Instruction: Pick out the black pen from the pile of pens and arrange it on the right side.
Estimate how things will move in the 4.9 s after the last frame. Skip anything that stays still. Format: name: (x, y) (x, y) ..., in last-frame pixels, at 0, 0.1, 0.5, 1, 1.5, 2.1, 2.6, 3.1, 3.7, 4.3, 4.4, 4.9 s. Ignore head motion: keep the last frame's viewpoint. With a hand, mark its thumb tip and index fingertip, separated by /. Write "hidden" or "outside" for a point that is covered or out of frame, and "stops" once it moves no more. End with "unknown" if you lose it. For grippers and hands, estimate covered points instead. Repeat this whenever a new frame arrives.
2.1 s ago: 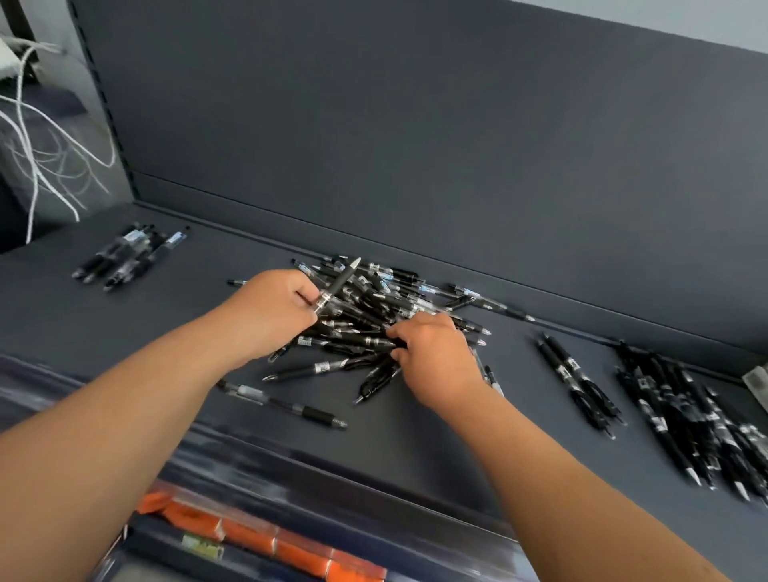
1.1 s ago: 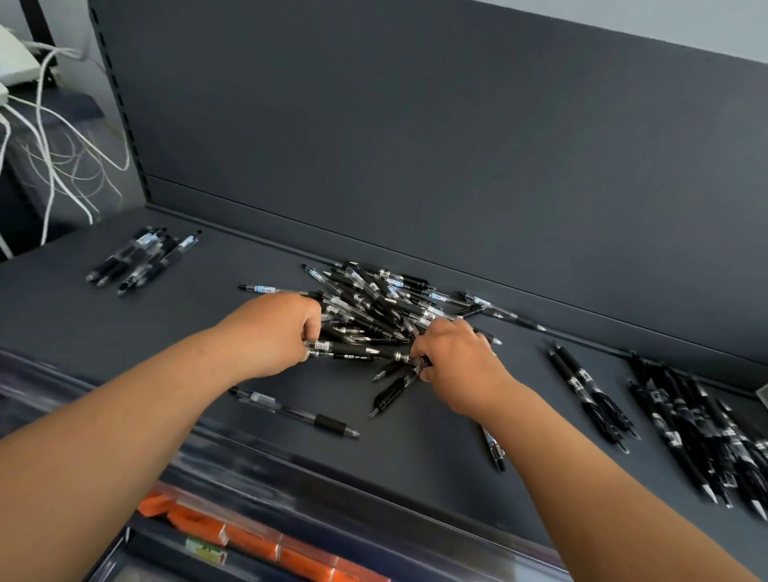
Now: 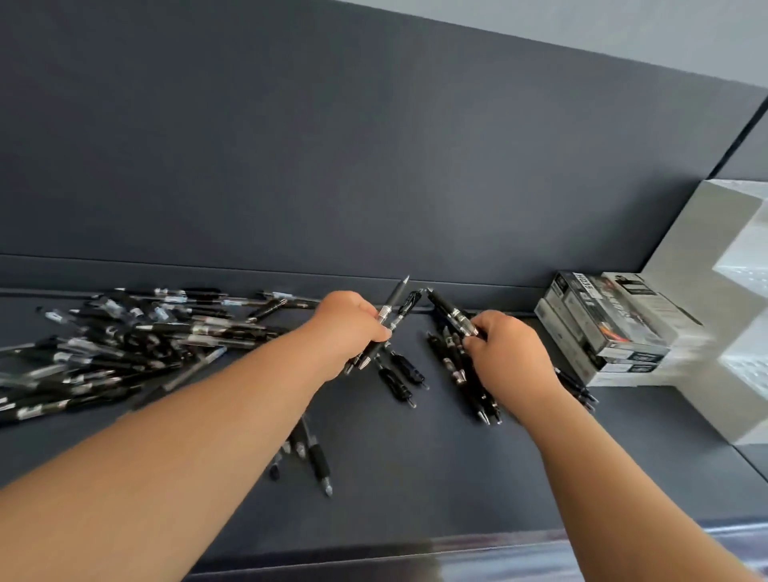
small bunch of black pens: (383, 324) (398, 329) (407, 344) (413, 345) (408, 345) (408, 345) (408, 345) (408, 345) hidden hidden hidden hidden
small bunch of black pens: (463, 324) (463, 333) (465, 332) (467, 331) (461, 353) (461, 353) (461, 353) (461, 353) hidden hidden hidden hidden
bunch of clear gel pens: (300, 442) (300, 442) (300, 442) (300, 442) (300, 442) (284, 414) (281, 416) (260, 412) (70, 357) outside outside outside
clear gel pen with blue label: (180, 378) (180, 378) (180, 378) (180, 378) (177, 376) (174, 375) (216, 385) (236, 390) outside outside outside outside
left hand: (391, 334)/(384, 325) (405, 336)/(399, 328) (416, 337)/(390, 312) (419, 333)/(401, 298) (304, 321)/(295, 290) (193, 369)/(188, 351) (211, 401)/(195, 411) (250, 401)/(255, 394) (44, 365)/(60, 351) outside outside outside
right hand: (469, 334)/(469, 327) (471, 337)/(471, 332) (427, 363)/(438, 321) (415, 367)/(427, 325) (327, 377)/(328, 341) (272, 416)/(289, 391) (260, 408)/(279, 385) (246, 418)/(243, 398) (54, 365)/(35, 353) outside outside outside

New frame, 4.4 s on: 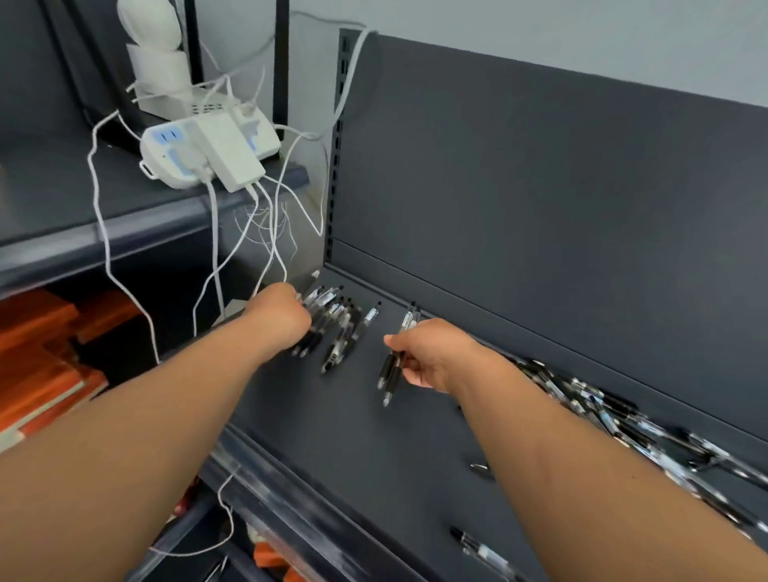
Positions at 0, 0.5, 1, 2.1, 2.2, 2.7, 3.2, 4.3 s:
bunch of clear gel pens: (398, 353) (365, 351) stops
few black pens: hidden hidden hidden (549, 497) (549, 497) (549, 497) (549, 497) (561, 477)
few black pens: hidden hidden hidden (568, 465) (567, 466) (583, 477) (613, 475) (690, 501)
left hand: (291, 316)/(294, 316) (317, 321)/(297, 299) (327, 323)/(306, 299) (535, 441)/(537, 419) (528, 454)/(532, 433) (507, 438)/(515, 430) (502, 426)/(498, 432) (551, 465)/(552, 449)
right hand: (384, 342)/(398, 342) (376, 343)/(381, 335) (379, 340)/(389, 335) (587, 489)/(579, 457) (585, 492)/(579, 462) (615, 502)/(605, 479) (640, 498)/(632, 482) (705, 522)/(718, 534)

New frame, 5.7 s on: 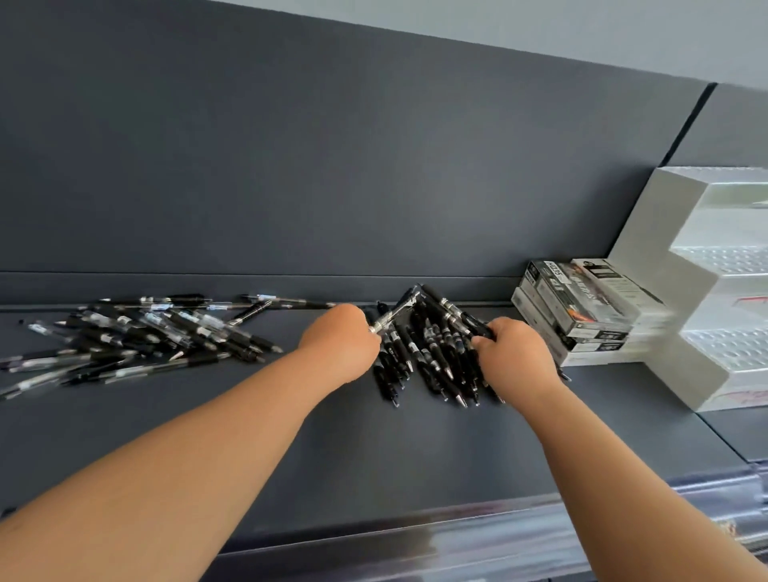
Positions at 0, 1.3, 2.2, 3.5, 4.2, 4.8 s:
few black pens: (384, 319) (380, 341) (380, 341) (380, 341) hidden hidden
few black pens: (466, 320) (445, 343) (445, 343) (445, 343) hidden hidden
clear gel pen with black grip: (88, 502) (88, 502) (75, 462) (42, 368) outside outside
pair of clear gel pens: hidden (244, 393) (201, 390) (133, 384) outside outside
left hand: (363, 336)/(355, 347) (203, 343)/(195, 301) (33, 471)/(20, 467) outside/(5, 361) outside outside
right hand: (477, 337)/(484, 349) (254, 382)/(251, 339) (211, 390)/(190, 385) (160, 384)/(157, 374) outside outside

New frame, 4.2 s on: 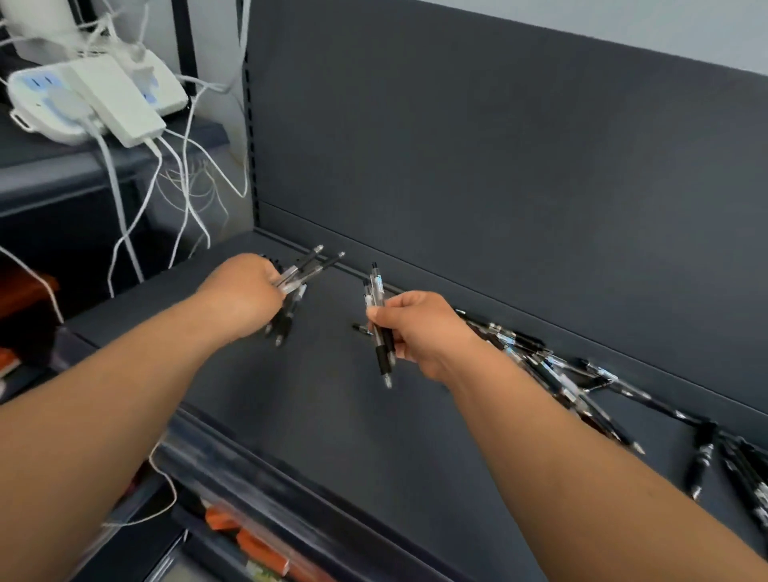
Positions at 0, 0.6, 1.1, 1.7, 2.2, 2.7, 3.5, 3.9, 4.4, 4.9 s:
clear gel pen with black grip: (292, 274) (267, 281) (267, 286) (268, 293) (268, 293) (268, 293) hidden hidden hidden hidden
pair of clear gel pens: (379, 324) (299, 310) (307, 306) (318, 300) (318, 300) (318, 300) hidden hidden hidden hidden
pair of clear gel pens: hidden hidden (408, 346) (422, 351) (436, 356) (413, 348) (314, 311) stops
pair of clear gel pens: hidden hidden hidden hidden hidden hidden hidden hidden (568, 385) (594, 434)
left hand: (270, 294)/(280, 302) (262, 287)/(250, 290) (340, 292)/(334, 267) (408, 339)/(430, 307) (432, 358)/(428, 335) (407, 354)/(395, 347) (319, 300)/(304, 267) (402, 311)/(386, 262) (500, 367)/(504, 336) (521, 381)/(509, 383)
right hand: (366, 313)/(377, 312) (323, 303)/(333, 288) (402, 296)/(390, 281) (458, 357)/(452, 335) (501, 369)/(493, 349) (488, 369)/(487, 341) (445, 372)/(451, 338) (464, 375)/(472, 340) (569, 403)/(569, 390) (570, 410)/(569, 405)

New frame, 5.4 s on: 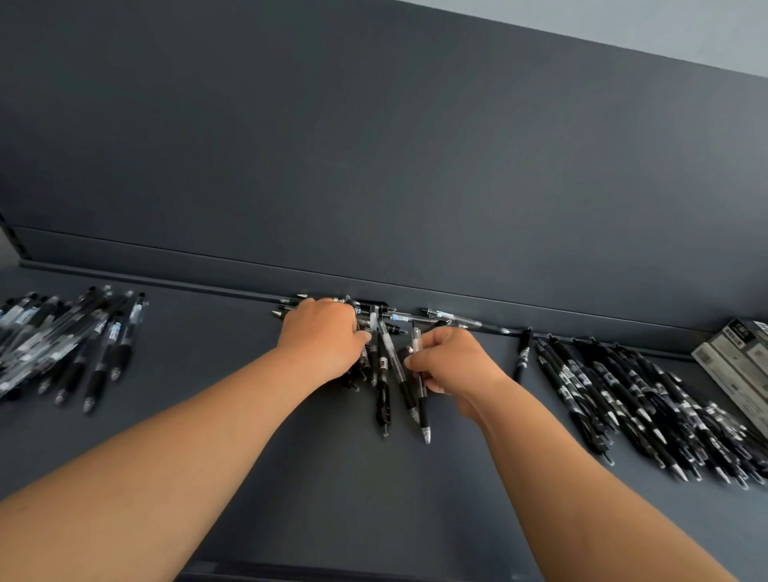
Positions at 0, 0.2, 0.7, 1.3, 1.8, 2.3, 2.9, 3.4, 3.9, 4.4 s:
pair of clear gel pens: (420, 384) (412, 381) (417, 368) (244, 330) (145, 359) (149, 358) (155, 347) stops
small bunch of clear gel pens: (373, 342) (380, 334) (390, 328) (174, 295) (66, 337) (98, 334) (101, 327) (95, 351) stops
clear gel pen with gray grip: hidden hidden hidden hidden hidden hidden hidden (324, 350) (337, 361) (329, 360)
left hand: (368, 327)/(347, 342) (402, 344)/(361, 352) (395, 343)/(383, 340) (177, 318)/(172, 314) (48, 349)/(27, 362) (107, 352)/(67, 317) (136, 339)/(90, 297) (279, 338)/(266, 298) (322, 332)/(339, 327) (314, 348)/(326, 340)
right hand: (405, 364)/(409, 353) (391, 366)/(400, 351) (405, 354)/(408, 341) (229, 316)/(231, 303) (129, 341)/(154, 313) (146, 341)/(148, 311) (189, 342)/(192, 306) (372, 313)/(369, 295) (408, 324)/(394, 318) (405, 319)/(392, 313)

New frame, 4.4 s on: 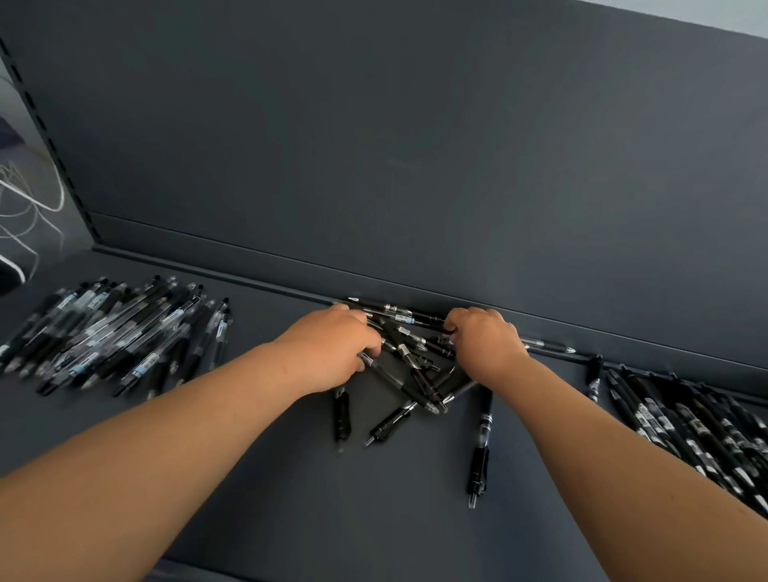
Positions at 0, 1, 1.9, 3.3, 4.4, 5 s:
clear gel pen with gray grip: (384, 374) (339, 299) (323, 305) (282, 309) (207, 294) (215, 306)
pair of clear gel pens: hidden hidden hidden (353, 346) (323, 344) (320, 377)
left hand: (367, 358)/(380, 351) (325, 318)/(325, 323) (316, 325)/(316, 331) (280, 330)/(281, 335) (218, 319)/(219, 326) (227, 331)/(224, 339)
right hand: (462, 334)/(448, 325) (406, 320)/(407, 313) (381, 322)/(378, 320) (367, 352)/(351, 338) (326, 354)/(308, 354) (323, 386)/(310, 373)

